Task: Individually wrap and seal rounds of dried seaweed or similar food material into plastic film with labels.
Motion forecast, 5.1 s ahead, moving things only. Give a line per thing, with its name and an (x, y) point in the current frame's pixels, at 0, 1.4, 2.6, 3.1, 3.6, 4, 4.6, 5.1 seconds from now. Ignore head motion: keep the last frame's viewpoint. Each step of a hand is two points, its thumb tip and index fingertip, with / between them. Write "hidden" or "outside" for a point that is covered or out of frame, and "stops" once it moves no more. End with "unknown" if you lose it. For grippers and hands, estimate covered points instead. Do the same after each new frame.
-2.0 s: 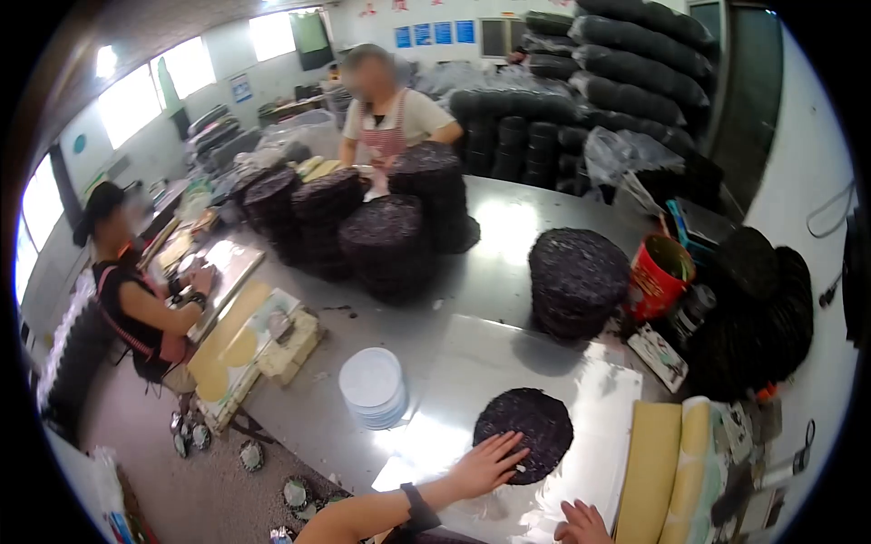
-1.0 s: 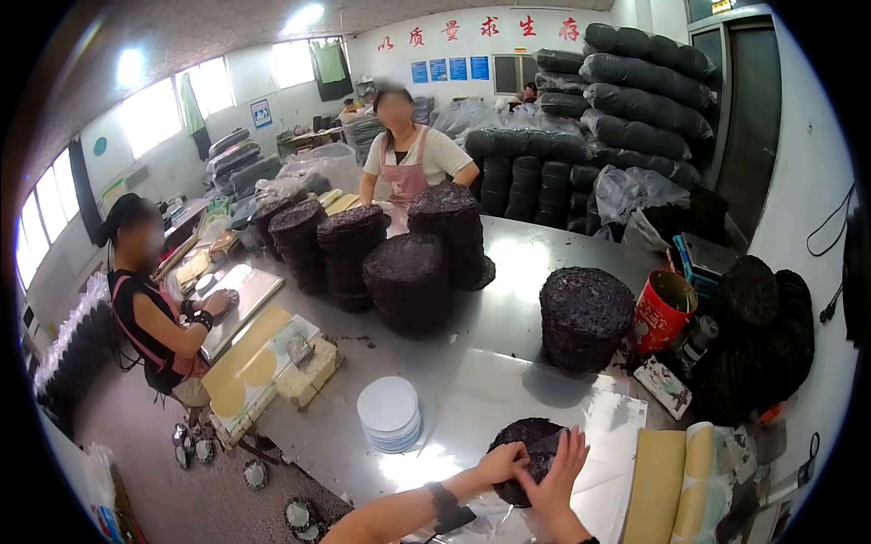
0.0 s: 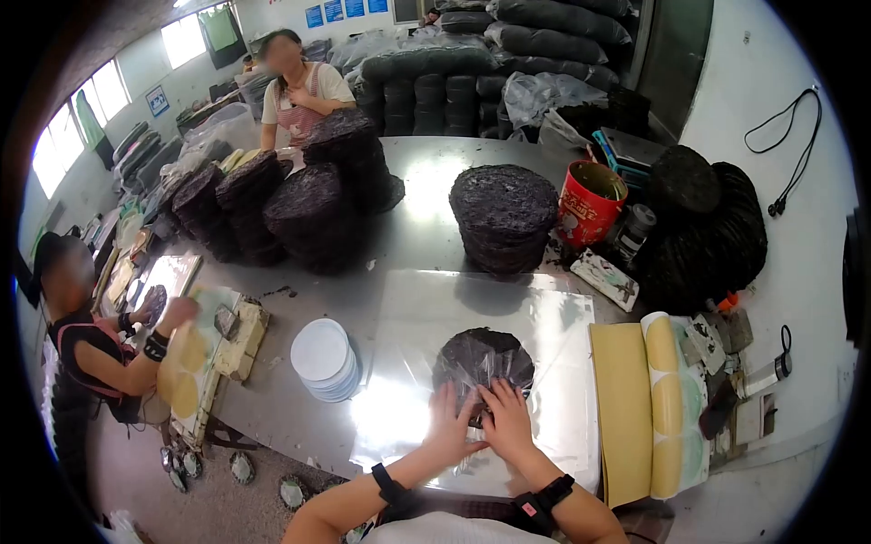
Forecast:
round dried seaweed cake: (483, 374) (492, 359) (496, 354) (507, 368) (521, 377) (524, 379) (506, 366) (491, 357)
clear plastic film sheet: (480, 371) (491, 357) (495, 358) (501, 370) (509, 377) (512, 378) (504, 366) (491, 355)
round green sticker: hidden hidden hidden hidden (689, 455) (690, 454) (734, 407) (495, 358)
yellow-backed sticker sheet: (667, 401) (667, 401) (667, 401) (676, 388) (685, 400) (686, 397) (674, 398) (674, 398)
left hand: (487, 443)/(470, 394) (490, 385)/(482, 348) (496, 385)/(495, 344) (495, 385)/(492, 358) (493, 386)/(490, 356) (493, 385)/(491, 349) (496, 383)/(494, 341) (487, 386)/(489, 352)
right hand: (483, 415)/(485, 384) (477, 375)/(495, 341) (484, 355)/(496, 331) (653, 399)/(659, 391) (608, 431)/(621, 409) (657, 470)/(666, 466) (726, 416)/(721, 412) (488, 367)/(496, 345)

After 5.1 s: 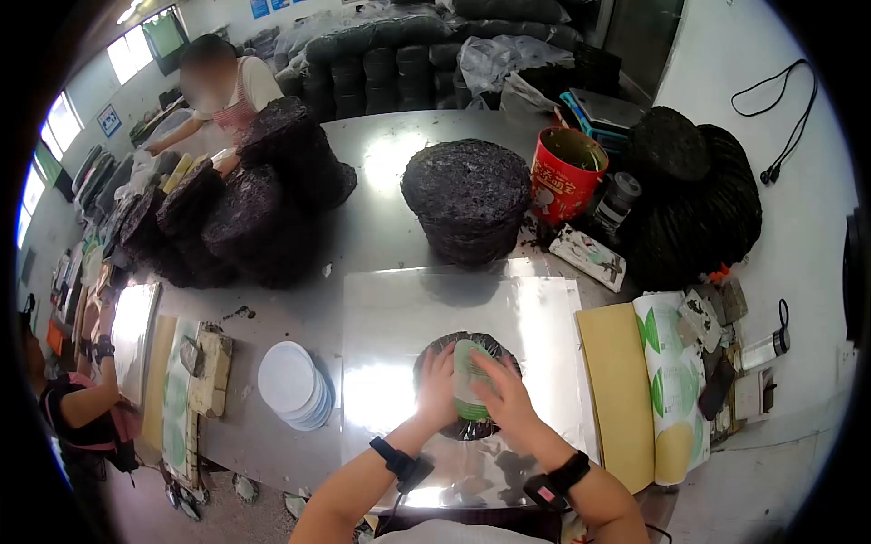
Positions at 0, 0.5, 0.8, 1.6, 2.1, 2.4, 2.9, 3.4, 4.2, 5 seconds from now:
round dried seaweed cake: (468, 385) (456, 378) (459, 378) (478, 445) outside hidden hidden hidden hidden hidden
clear plastic film sheet: (468, 385) (456, 378) (459, 378) (478, 445) outside hidden hidden hidden hidden hidden
round label with white back: (286, 377) (286, 377) (286, 377) (286, 377) (285, 376) (285, 370) (282, 370) (443, 386) hidden hidden
round dried seaweed cake: (465, 178) (465, 178) (465, 178) (465, 178) (465, 178) (468, 181) (470, 180) (613, 179) (467, 387) (463, 386)
left hand: (470, 394)/(468, 358) (444, 391)/(436, 346) (478, 412)/(455, 354) (453, 463)/(451, 424) (316, 404)/(303, 387) (303, 403)/(295, 394) (297, 394)/(296, 385) (449, 417)/(454, 391) (472, 433)/(477, 403) (470, 431)/(463, 397)
right hand: (467, 387)/(473, 355) (437, 398)/(442, 356) (441, 398)/(441, 360) (510, 410)/(516, 390) (324, 434)/(320, 407) (442, 233)/(445, 210) (443, 224)/(457, 212) (628, 209)/(628, 203) (530, 447)/(548, 413) (499, 430)/(506, 430)

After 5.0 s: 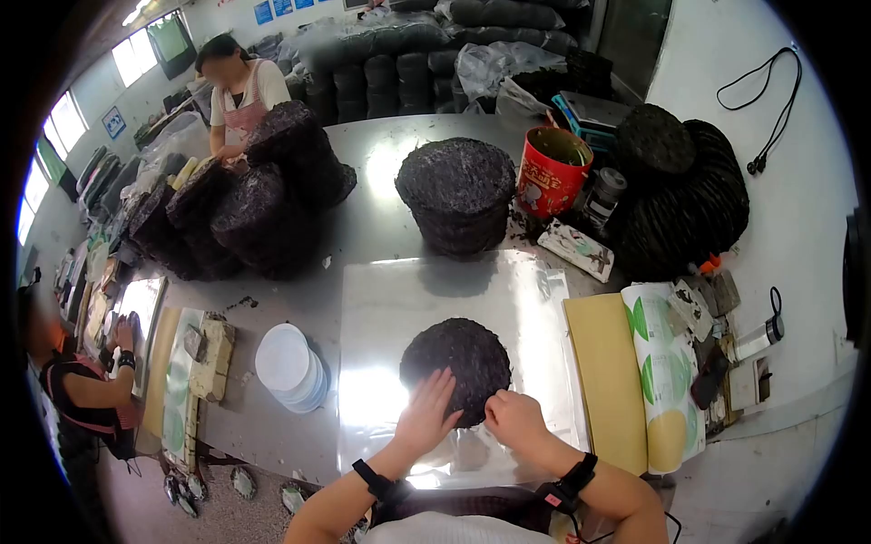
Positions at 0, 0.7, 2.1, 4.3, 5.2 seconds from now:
left hand: (460, 413)/(452, 379) (461, 413)/(453, 379) (450, 401)/(442, 389) outside (461, 392)/(429, 351)
right hand: (488, 412)/(494, 412) (545, 477)/(543, 458) (452, 382)/(462, 358) (465, 402)/(483, 369) (451, 378)/(472, 343)

